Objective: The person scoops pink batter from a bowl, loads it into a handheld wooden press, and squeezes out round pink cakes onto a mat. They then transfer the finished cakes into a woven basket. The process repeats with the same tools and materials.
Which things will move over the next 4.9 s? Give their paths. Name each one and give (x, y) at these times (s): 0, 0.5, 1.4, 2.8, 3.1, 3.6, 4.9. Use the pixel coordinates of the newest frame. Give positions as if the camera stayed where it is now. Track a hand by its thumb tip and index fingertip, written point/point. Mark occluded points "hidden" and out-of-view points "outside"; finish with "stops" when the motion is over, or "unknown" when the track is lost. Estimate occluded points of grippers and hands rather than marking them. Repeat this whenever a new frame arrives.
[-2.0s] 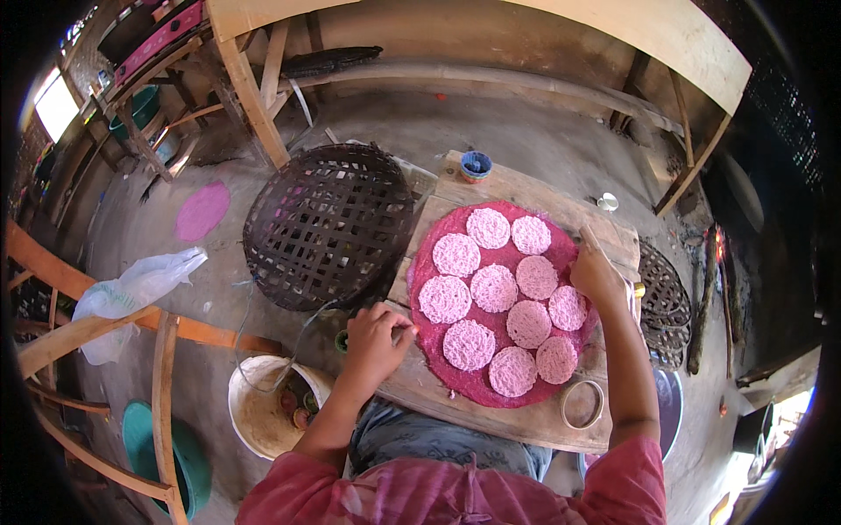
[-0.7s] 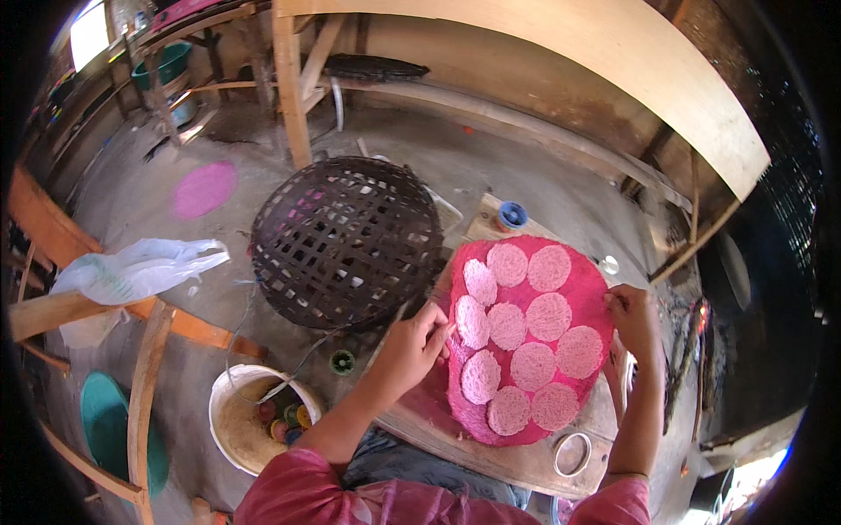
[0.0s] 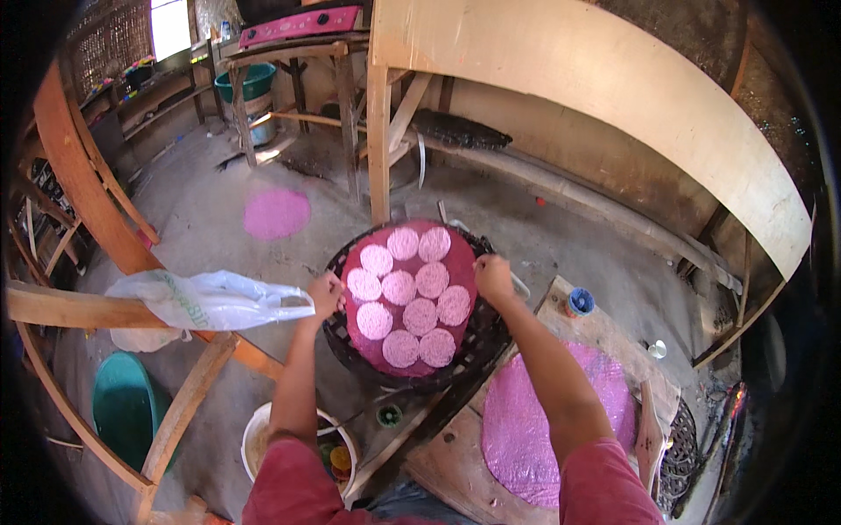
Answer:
dark pink mat with round cakes: (409, 298) (415, 309) stops
round woven bamboo lattice tray: (679, 444) (679, 444) (666, 434) outside hidden (673, 336) (415, 298)
left hand: (343, 284)/(339, 289) (357, 295)/(349, 279) (431, 359)/(440, 337) (490, 359)/(494, 341) (628, 450)/(658, 416) (620, 377)/(642, 317) (414, 323)/(399, 304)
right hand: (475, 262)/(476, 265) (496, 321)/(493, 315) (657, 456)/(659, 455) unknown

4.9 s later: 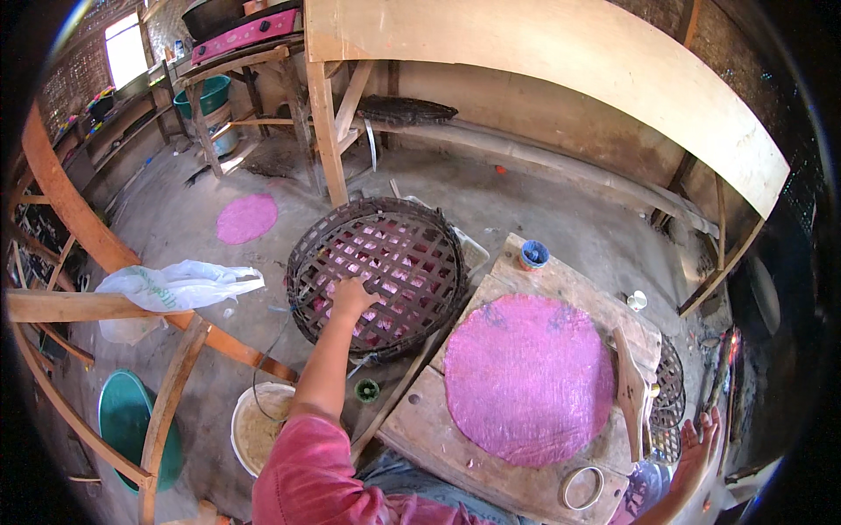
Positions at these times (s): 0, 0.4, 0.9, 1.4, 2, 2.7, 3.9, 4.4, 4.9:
left hand: (379, 299)/(364, 283) (378, 295)/(365, 275) (376, 296)/(365, 270) (375, 292)/(365, 271) (373, 298)/(363, 279) (360, 274)/(357, 262) (374, 301)/(366, 280) (495, 437)/(512, 395) (507, 445)/(520, 407)
right hand: (716, 427)/(715, 407) (713, 433)/(712, 415) (702, 437)/(703, 420) (692, 414)/(691, 398) (549, 253)/(553, 255) (436, 249)/(439, 249) (618, 384)/(617, 368) (627, 432)/(645, 408) (593, 474)/(601, 461)

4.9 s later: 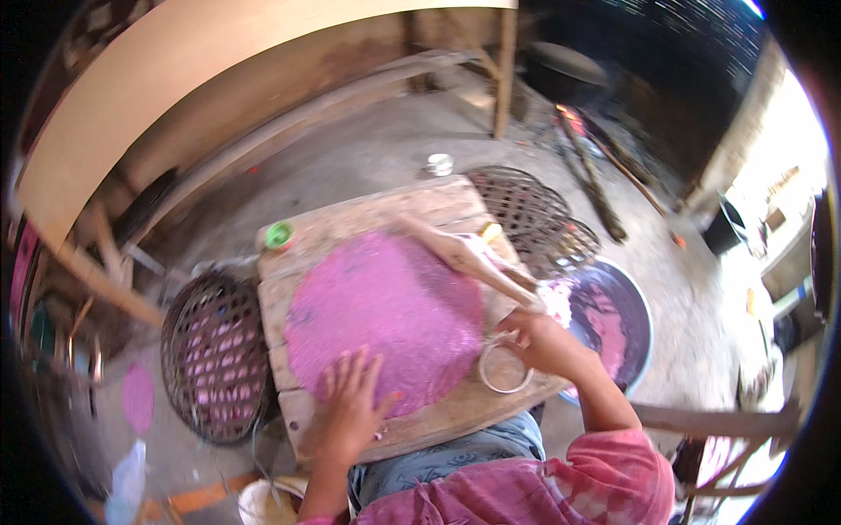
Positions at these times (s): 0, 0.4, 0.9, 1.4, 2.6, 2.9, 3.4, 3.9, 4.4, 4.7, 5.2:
white ring mold: (505, 366) (475, 370) (315, 352) stops
wooden press half with plunger: (463, 259) (463, 259) (463, 259) (470, 249) (322, 417) (357, 407) (470, 297) (503, 244) (361, 269) (406, 389) (376, 366)
wooden press half with brass cylinder: (485, 247) (485, 247) (485, 247) (491, 239) (329, 456) (407, 433) (412, 350) (380, 277) (242, 197) (376, 268) (342, 241)
batter-coated spatula: hidden (600, 386) (600, 386) (600, 386) (600, 386) (600, 386) (600, 386) (600, 386) (593, 384) (630, 349) (539, 326)
left hand: (398, 395)/(375, 357) (365, 393)/(350, 365) (355, 408)/(351, 398) (355, 407)/(351, 398) (371, 428)/(361, 383) (361, 408)/(386, 421) (424, 369)/(434, 349) (367, 253)/(379, 216) (242, 159)/(240, 180) (357, 247)/(375, 268) (328, 218)/(358, 230)
right hand: (505, 347)/(504, 329) (494, 346)/(493, 343) (325, 328)/(323, 318) (486, 282)/(503, 242) (360, 393)/(394, 372) (361, 353)/(358, 344) (444, 266)/(440, 233) (595, 242)/(570, 232) (608, 390)/(609, 390) (654, 373)/(651, 378) (571, 344)/(553, 320)

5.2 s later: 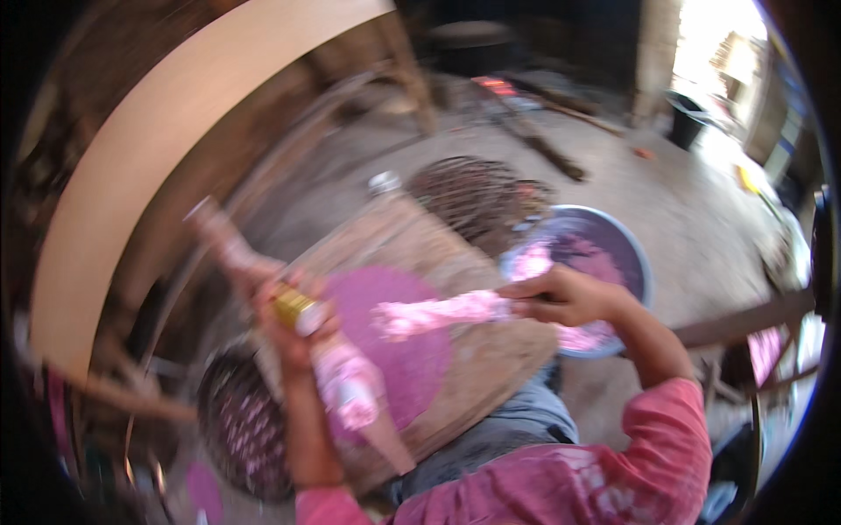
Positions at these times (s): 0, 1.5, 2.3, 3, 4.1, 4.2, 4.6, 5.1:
wooden press half with plunger: (350, 387) (189, 419) (183, 405) (193, 434) (187, 435) (191, 433) (217, 455) (215, 432)
wooden press half with brass cylinder: (276, 295) (165, 365) (230, 345) (225, 366) (217, 364) (229, 360) (214, 365) (232, 360)
batter-coated spatula: (449, 311) (250, 335) (219, 348) (190, 370) (199, 362) (208, 360) (263, 344) (256, 334)
left hand: (265, 280)/(288, 281) (176, 340)/(161, 335) (227, 328)/(210, 341) (238, 347)/(212, 354) (225, 348)/(198, 356) (236, 348)/(212, 354) (227, 360)/(215, 355) (236, 344)/(210, 351)
right hand: (515, 313)/(491, 295) (340, 348)/(323, 333) (316, 303)/(293, 297) (302, 319)/(262, 313) (320, 320)/(273, 313) (320, 329)/(280, 319) (361, 324)/(328, 308) (328, 349)/(322, 333)

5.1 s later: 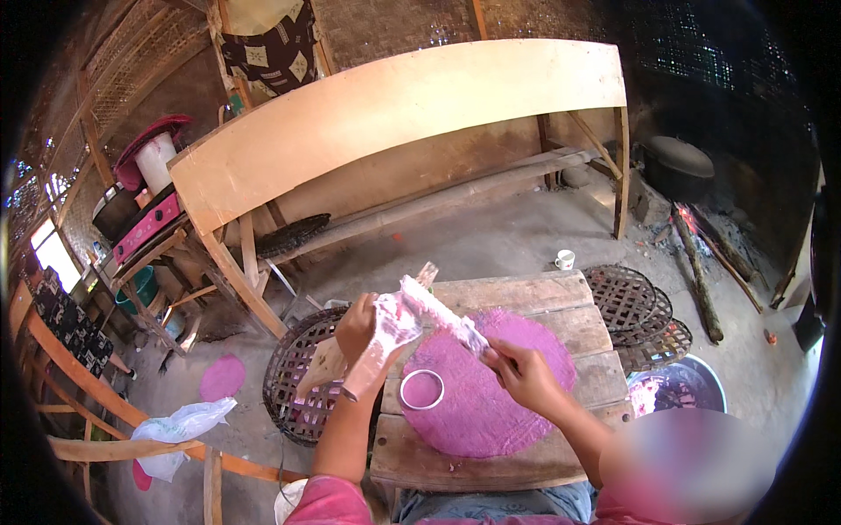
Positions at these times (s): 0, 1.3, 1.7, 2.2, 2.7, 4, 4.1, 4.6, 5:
wooden press half with plunger: (326, 364) (470, 419) (555, 394) (465, 405) (492, 328) (442, 338) (444, 339) (423, 346) (417, 352)
wooden press half with brass cylinder: (392, 323) (375, 349) (416, 385) (449, 434) (459, 402) (437, 364) (437, 365) (415, 368) (409, 370)
batter-coated spatula: (447, 319) (657, 472) stops
left hand: (405, 314)/(378, 305) (365, 339)/(376, 341) (437, 395)/(433, 376) (481, 461)/(485, 438) (323, 340)/(382, 290) (359, 314)/(373, 306) (360, 315)/(374, 307) (341, 316)/(355, 310) (336, 318)/(350, 315)
right hand: (485, 364)/(484, 350) (610, 406)/(578, 406) (572, 375)/(526, 382) (467, 463)/(481, 387) (530, 350)/(482, 422) (460, 329)/(481, 373) (461, 330)/(482, 374) (439, 341)/(465, 381) (438, 347)/(463, 385)

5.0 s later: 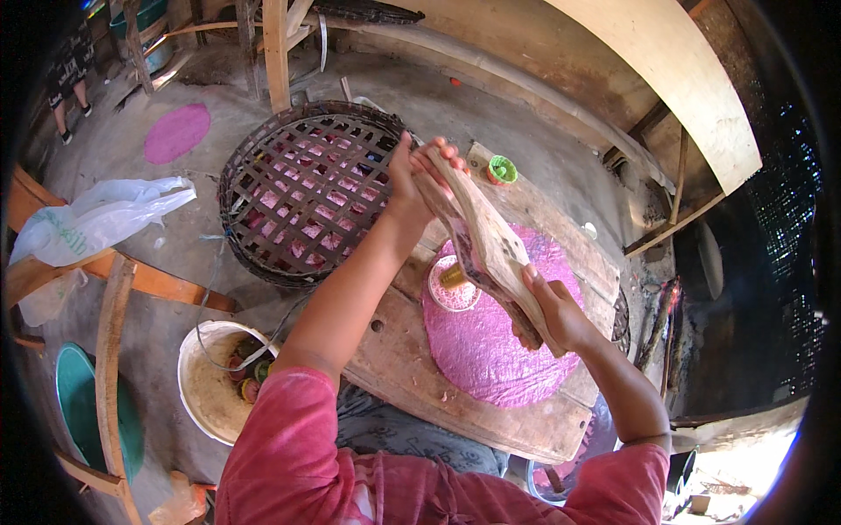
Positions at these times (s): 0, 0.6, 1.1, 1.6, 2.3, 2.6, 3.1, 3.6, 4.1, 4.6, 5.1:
white ring mold: (455, 283) (453, 283) (470, 339) (467, 339) (467, 339) (467, 339) (467, 339) (467, 339) (468, 335) (500, 368) (526, 377)
wooden press half with plunger: (497, 247) (392, 446) (403, 445) (529, 305) (511, 293) (516, 318) (499, 305) (493, 314) (423, 450) (451, 442) (463, 387)
wooden press half with brass cylinder: (470, 260) (334, 429) (340, 435) (491, 318) (489, 313) (493, 338) (476, 325) (472, 330) (375, 455) (409, 448) (426, 407)
left hand: (402, 129)/(433, 140) (198, 272)/(322, 424) (207, 332)/(360, 416) (415, 146)/(459, 188) (415, 184)/(437, 208) (422, 210)/(443, 234) (398, 198)/(423, 223) (369, 156)/(389, 211) (306, 292)/(360, 420) (322, 267)/(400, 402) (461, 418)/(496, 379)
right hand: (533, 264)/(513, 315) (453, 316)/(467, 254) (468, 368)/(490, 311) (569, 314)/(519, 353) (552, 298)/(547, 353) (555, 322)/(555, 377) (537, 317)/(539, 368) (543, 316)/(516, 345) (461, 367)/(490, 313) (488, 401)/(514, 349) (520, 420)/(522, 396)

